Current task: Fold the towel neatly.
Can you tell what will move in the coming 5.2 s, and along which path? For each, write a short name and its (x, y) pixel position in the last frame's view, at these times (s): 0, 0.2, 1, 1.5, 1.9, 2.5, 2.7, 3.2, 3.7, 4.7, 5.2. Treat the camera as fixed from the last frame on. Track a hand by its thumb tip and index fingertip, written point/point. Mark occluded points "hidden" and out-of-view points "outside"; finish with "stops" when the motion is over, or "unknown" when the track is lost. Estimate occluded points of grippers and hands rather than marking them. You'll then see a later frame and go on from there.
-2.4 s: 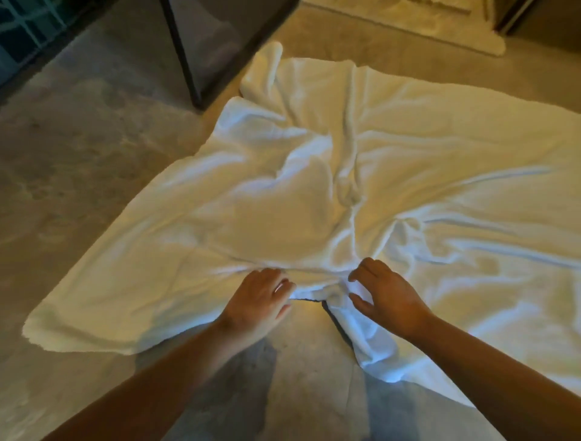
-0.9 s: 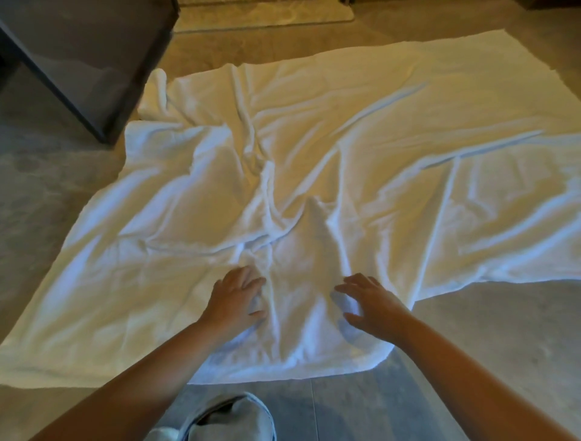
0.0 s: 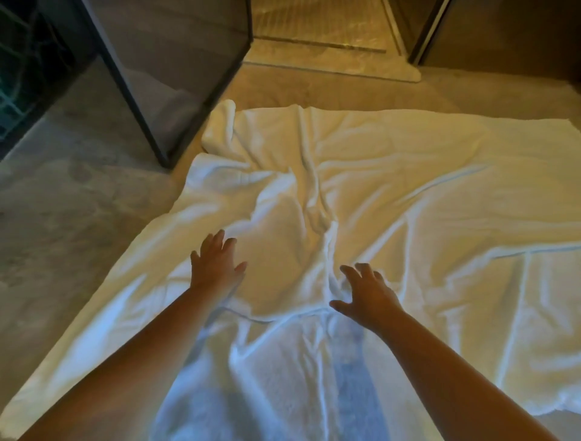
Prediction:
large white towel: (372, 268) (366, 261) (336, 232) (313, 218) (309, 210) (287, 199) (284, 189) (297, 170) (311, 161) (330, 169) (362, 181)
left hand: (244, 259)/(232, 236) (263, 258)/(242, 222) (241, 238)/(211, 196) (239, 225)/(208, 187) (239, 226)/(205, 185) (236, 222)/(203, 182) (220, 181)/(199, 185) (248, 143)/(235, 119) (245, 140)/(234, 113) (256, 126)/(250, 109) (365, 157)/(356, 131)
right hand: (329, 297)/(341, 260) (324, 273)/(335, 235) (302, 238)/(310, 195) (296, 221)/(305, 182) (294, 197)/(302, 186) (253, 156)/(255, 136) (254, 151)/(257, 132) (261, 144)/(261, 121) (294, 134)/(299, 115) (309, 155)/(318, 130) (390, 164)/(401, 146)

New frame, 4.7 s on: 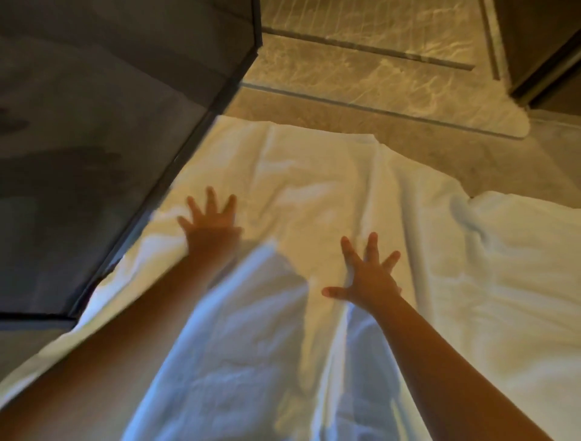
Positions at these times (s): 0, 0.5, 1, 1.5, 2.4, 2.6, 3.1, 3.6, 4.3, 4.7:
large white towel: (354, 332) (405, 359) (427, 347) (437, 320) (441, 322) (448, 327) (465, 358) (546, 373) (555, 352) (559, 358)
left hand: (241, 227)/(235, 193) (418, 314)/(409, 255) (439, 318)/(414, 230) (437, 318)/(419, 228) (441, 318)/(421, 225) (443, 317)/(424, 224) (472, 292)/(460, 263) outside/(580, 303) outside outside
right hand: (321, 289)/(344, 236) (463, 336)/(484, 292) (490, 340)/(509, 294) (491, 244)/(498, 227) (489, 298)/(514, 261) (536, 347)/(576, 304) (557, 414)/outside outside outside outside

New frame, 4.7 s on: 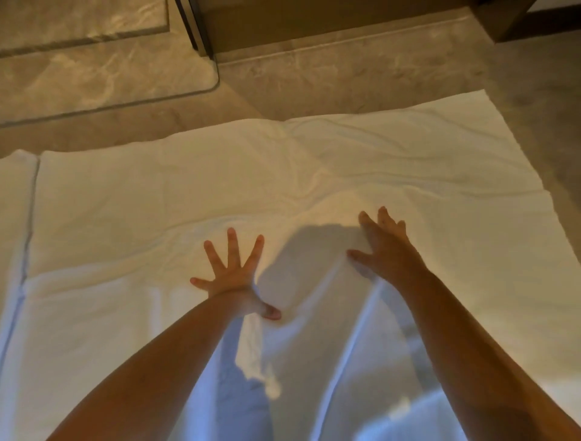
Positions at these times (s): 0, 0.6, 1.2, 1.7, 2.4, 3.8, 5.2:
large white towel: (227, 305) (236, 283) (234, 312) (241, 312) (243, 321) (208, 331) (208, 331)
left hand: (280, 317)/(259, 233) (281, 315)/(263, 236) outside outside outside outside outside
right hand: (347, 249)/(362, 211) outside/(421, 393) outside outside outside outside outside

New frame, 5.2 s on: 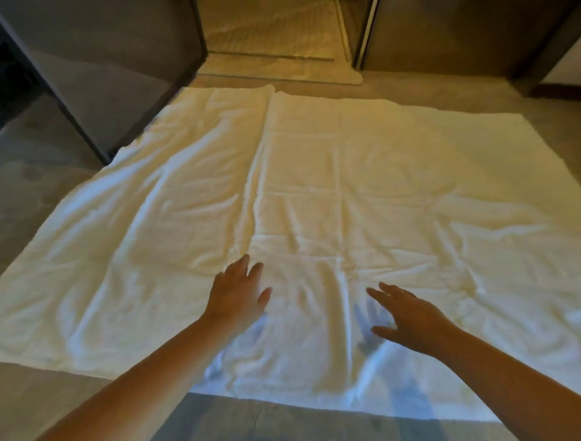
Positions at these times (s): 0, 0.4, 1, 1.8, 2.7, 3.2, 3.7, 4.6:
large white towel: (304, 223) (304, 223) (304, 223) (480, 180) (479, 190) (480, 190) (497, 190) (498, 212)
left hand: (269, 284)/(259, 258) (466, 265)/(444, 244) (568, 226)/(542, 213) (561, 210)/(532, 188) (559, 227)/(526, 194) (569, 216)/(534, 191) outside/(555, 224) outside
right hand: (369, 323)/(365, 281) (569, 298)/(553, 259) outside outside (561, 190)/(549, 166) (564, 184)/(552, 165) outside/(573, 215) outside

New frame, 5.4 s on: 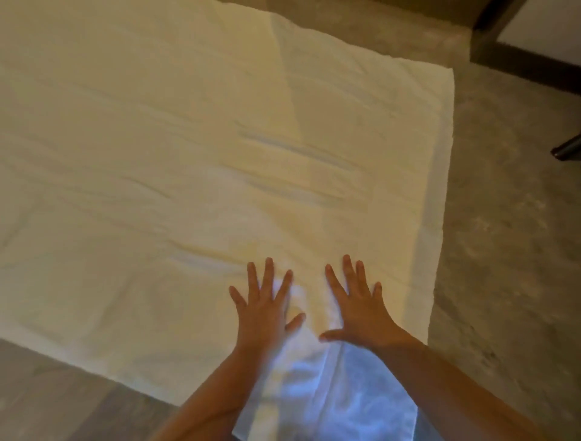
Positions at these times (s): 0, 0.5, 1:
large white towel: (172, 177) (157, 172) (160, 166)
left hand: (304, 327)/(287, 279) (295, 332)/(276, 275) (259, 297)/(244, 286)
right hand: (315, 339)/(332, 264) (325, 355)/(341, 270) (314, 327)/(319, 266)

